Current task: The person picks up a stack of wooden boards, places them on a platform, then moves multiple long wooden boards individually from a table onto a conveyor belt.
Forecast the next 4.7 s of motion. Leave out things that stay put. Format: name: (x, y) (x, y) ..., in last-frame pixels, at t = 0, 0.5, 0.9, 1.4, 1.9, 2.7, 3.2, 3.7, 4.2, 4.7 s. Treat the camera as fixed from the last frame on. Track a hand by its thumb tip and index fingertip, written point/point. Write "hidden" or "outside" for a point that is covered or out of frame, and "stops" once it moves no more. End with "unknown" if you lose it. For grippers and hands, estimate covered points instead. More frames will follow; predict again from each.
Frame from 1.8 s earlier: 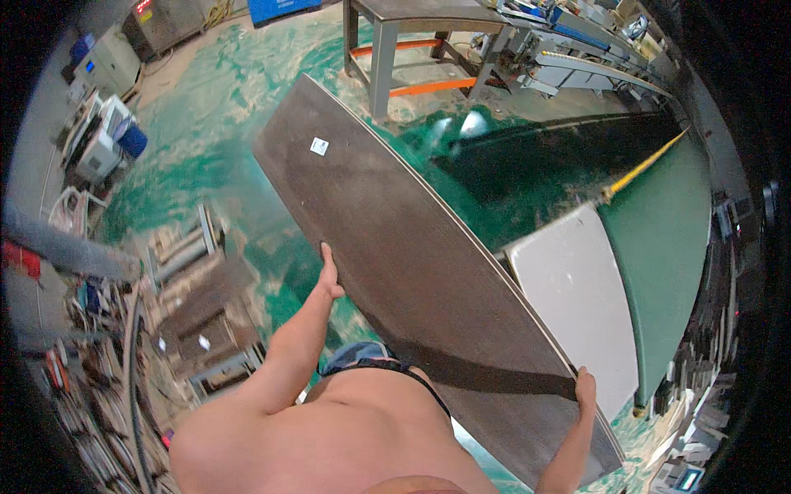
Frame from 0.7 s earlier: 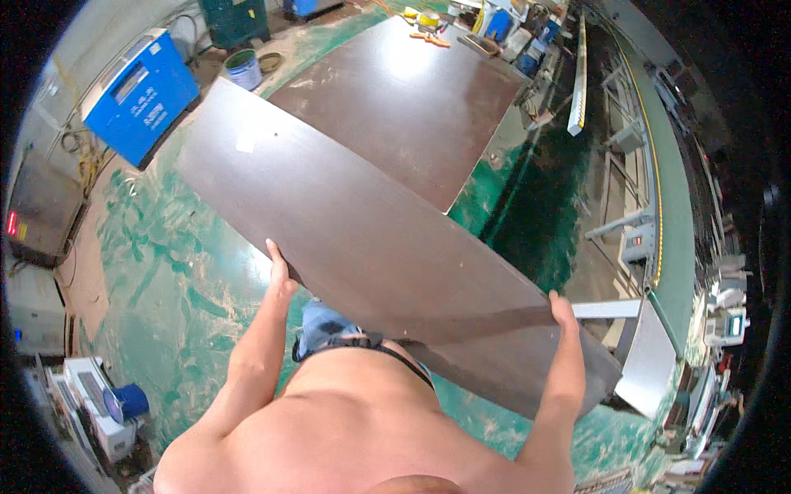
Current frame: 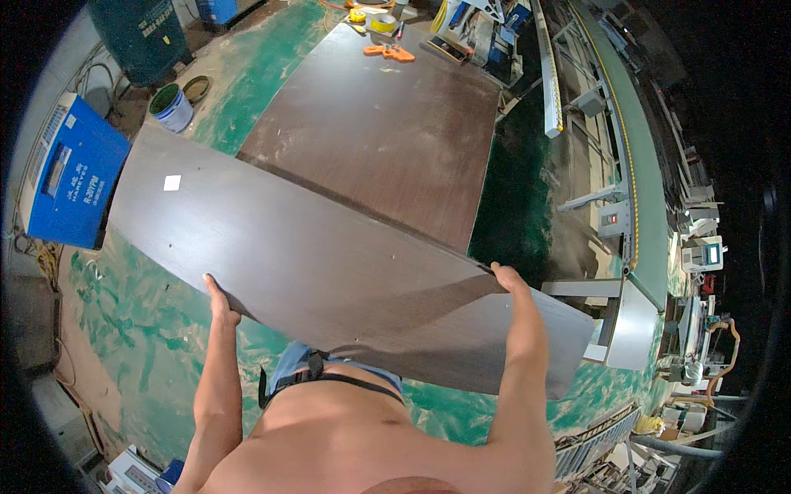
long dark brown wooden board: (334, 272) (336, 249) (350, 215) (372, 171) (394, 170) (448, 175) (485, 203) (486, 177) (514, 187) (535, 189)
long dark brown wooden board: hidden hidden hidden hidden hidden hidden hidden (521, 262) (489, 268) (435, 232)
left hand: (207, 275)/(230, 278) (202, 251)/(224, 260) (204, 201)/(219, 224) (178, 187)/(187, 211) (271, 253)/(272, 255) (522, 278)/(504, 280) (510, 309)/(494, 329) (557, 257)/(545, 256) (560, 273)/(553, 275) (559, 265)/(544, 268)
right hand: (497, 263)/(502, 271) (542, 325)/(554, 331) (533, 317)/(519, 307) (509, 252)/(494, 257) (571, 188)/(579, 188) (537, 176)/(521, 150) (545, 224)/(526, 212) (552, 212)/(539, 213) (560, 207)/(551, 204) (628, 198)/(620, 201)

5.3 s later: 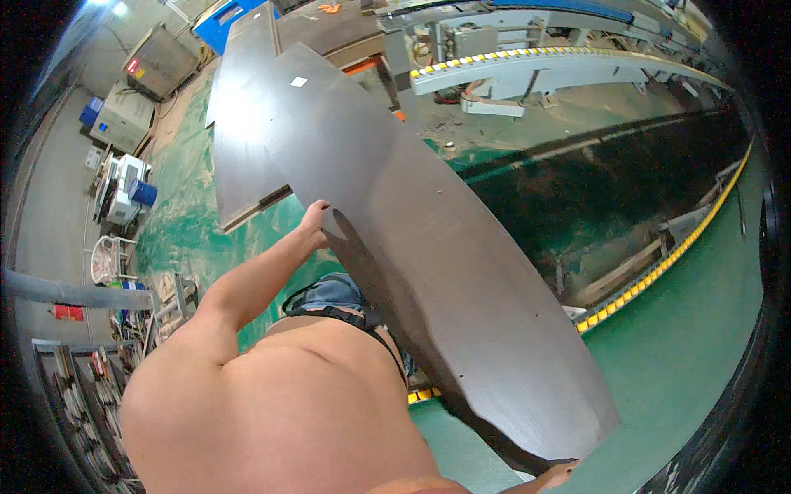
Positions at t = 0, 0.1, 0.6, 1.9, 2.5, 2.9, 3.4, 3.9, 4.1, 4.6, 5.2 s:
long dark brown wooden board: (420, 247) (426, 252) (477, 207) (486, 142) (496, 129) (503, 132) (498, 130) (516, 119) (531, 121) (568, 127) (699, 131)
left hand: (332, 200)/(341, 207) (338, 202)/(349, 208) (415, 167)/(425, 171) (391, 56)/(400, 68) (398, 54)/(409, 64) (402, 54)/(412, 64) (401, 56)/(410, 65) (421, 48)/(427, 60) (434, 44)/(441, 55) (473, 44)/(479, 57) (455, 28)/(472, 40)
right hand: (578, 457)/(578, 465) (570, 463)/(570, 473) (552, 462)/(551, 473) (527, 83)/(535, 108) (535, 78)/(543, 103) (539, 77)/(549, 102) (543, 77)/(551, 102) (557, 73)/(566, 98) (565, 71)/(574, 95) (596, 78)/(603, 84) (610, 133)/(613, 138)

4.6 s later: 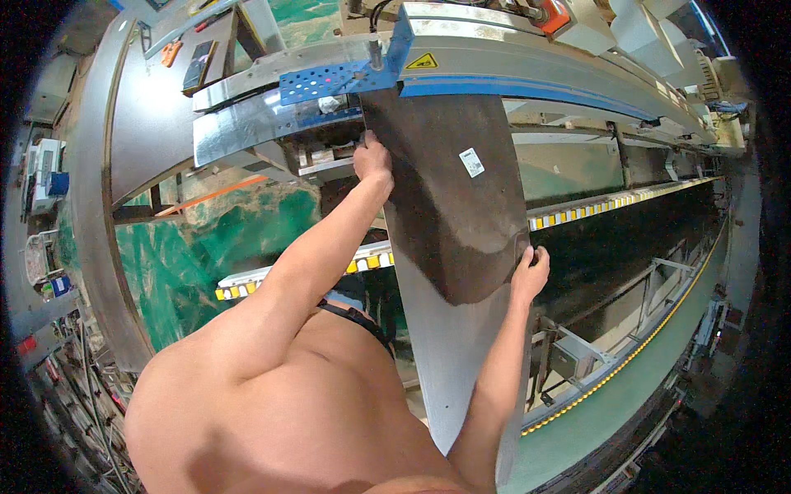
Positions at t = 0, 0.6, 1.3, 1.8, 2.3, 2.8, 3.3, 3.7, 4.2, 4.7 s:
long dark brown wooden board: (461, 272) (671, 243) stops
long dark brown wooden board: (94, 185) (94, 185) (111, 221) (111, 238) (137, 266) (144, 304) (226, 343) (255, 407) (289, 385) (313, 354)
left hand: (368, 132)/(376, 145) (328, 132)/(356, 150) (128, 324)/(114, 329) (132, 323)/(125, 318) (175, 375)/(173, 361) (166, 371)/(167, 367) (170, 347)/(177, 339) (195, 366)/(209, 364) (236, 357)/(244, 349) (274, 367)/(276, 351)
right hand: (531, 248)/(538, 248) (483, 349)/(489, 344) (311, 344)/(320, 330) (177, 338)/(189, 318) (245, 376)/(270, 368) (229, 392)/(232, 385) (367, 479)/(362, 470) outside outside (391, 442)/(405, 443)

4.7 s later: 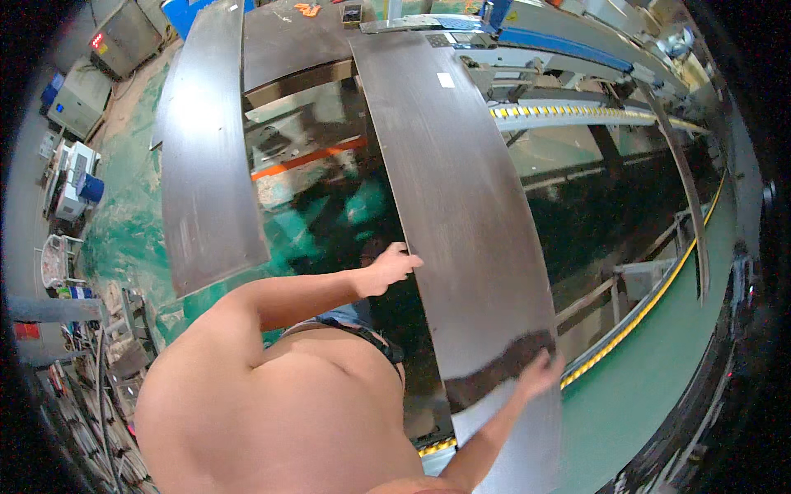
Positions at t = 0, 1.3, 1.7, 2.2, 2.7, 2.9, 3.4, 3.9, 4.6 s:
long dark brown wooden board: (470, 228) (477, 198) (486, 194) (507, 183) (537, 173) (551, 167) (587, 154) (675, 184) (675, 184)
long dark brown wooden board: (204, 136) (204, 136) (204, 136) (204, 136) (204, 136) (204, 136) (204, 136) (204, 136) (218, 147)
left hand: (421, 258)/(415, 250) (374, 91)/(373, 105) (378, 90)/(381, 103) (406, 81)/(410, 90) (446, 75)/(446, 88) (463, 84)/(465, 95) (492, 74)/(493, 85) (316, 136)/(303, 143) (177, 247)/(174, 255)
right hand: (547, 356)/(560, 356) (534, 154)/(534, 180) (541, 151)/(539, 178) (556, 149)/(554, 174) (578, 143)/(576, 165) (590, 145)/(588, 157) (613, 189)/(620, 195) (560, 282)/(555, 284) (393, 309)/(399, 303)

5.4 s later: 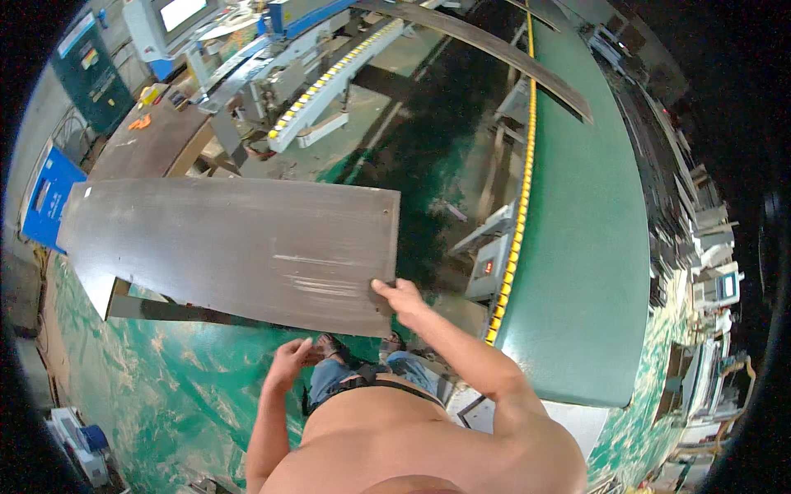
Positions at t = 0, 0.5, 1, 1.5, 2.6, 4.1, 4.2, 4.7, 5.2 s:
long dark brown wooden board: (204, 241) (316, 277) (385, 288) (400, 245) (358, 168) (375, 153) (377, 151) (394, 110) (526, 29)
left hand: (298, 334)/(305, 341) (211, 327)/(225, 328) (311, 316)/(320, 313) (331, 239)/(333, 242) (221, 145)/(232, 159) (243, 118)/(250, 120) (244, 113)/(250, 115) (274, 88)/(280, 94) (313, 66)/(306, 71)
right hand: (375, 283)/(375, 285) (560, 297)/(551, 300) (598, 337)/(596, 346) (595, 344)/(592, 355) (364, 92)/(380, 107) (381, 68)/(394, 85) (382, 65)/(394, 82) (407, 49)/(412, 55) (513, 166)/(518, 166)

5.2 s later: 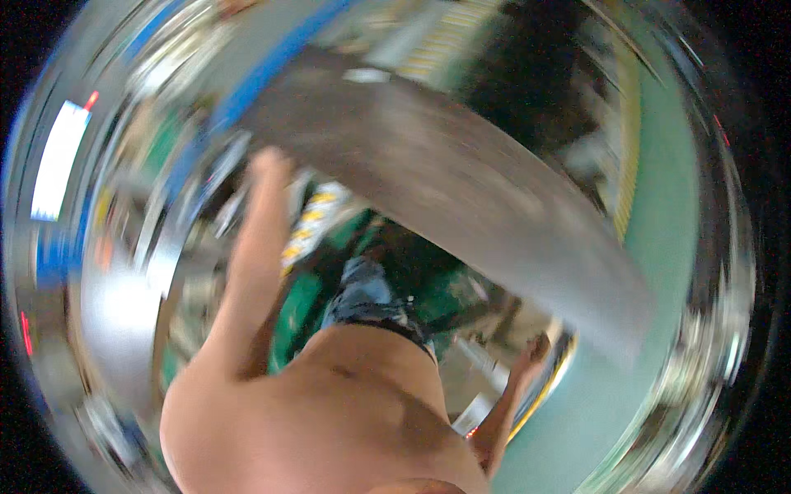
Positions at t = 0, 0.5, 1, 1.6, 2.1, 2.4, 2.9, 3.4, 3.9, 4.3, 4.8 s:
small dark wooden plank: hidden outside outside outside outside outside outside outside outside outside (618, 473)
left hand: (284, 154)/(277, 156) (458, 322)/(468, 300) (431, 486)/(434, 477) (469, 492)/(488, 489) outside outside outside outside outside outside (608, 477)/(622, 467)
right hand: (535, 343)/(543, 336) (443, 460)/(447, 460) (296, 488)/(292, 486) outside outside outside outside outside outside outside (607, 481)/(605, 475)

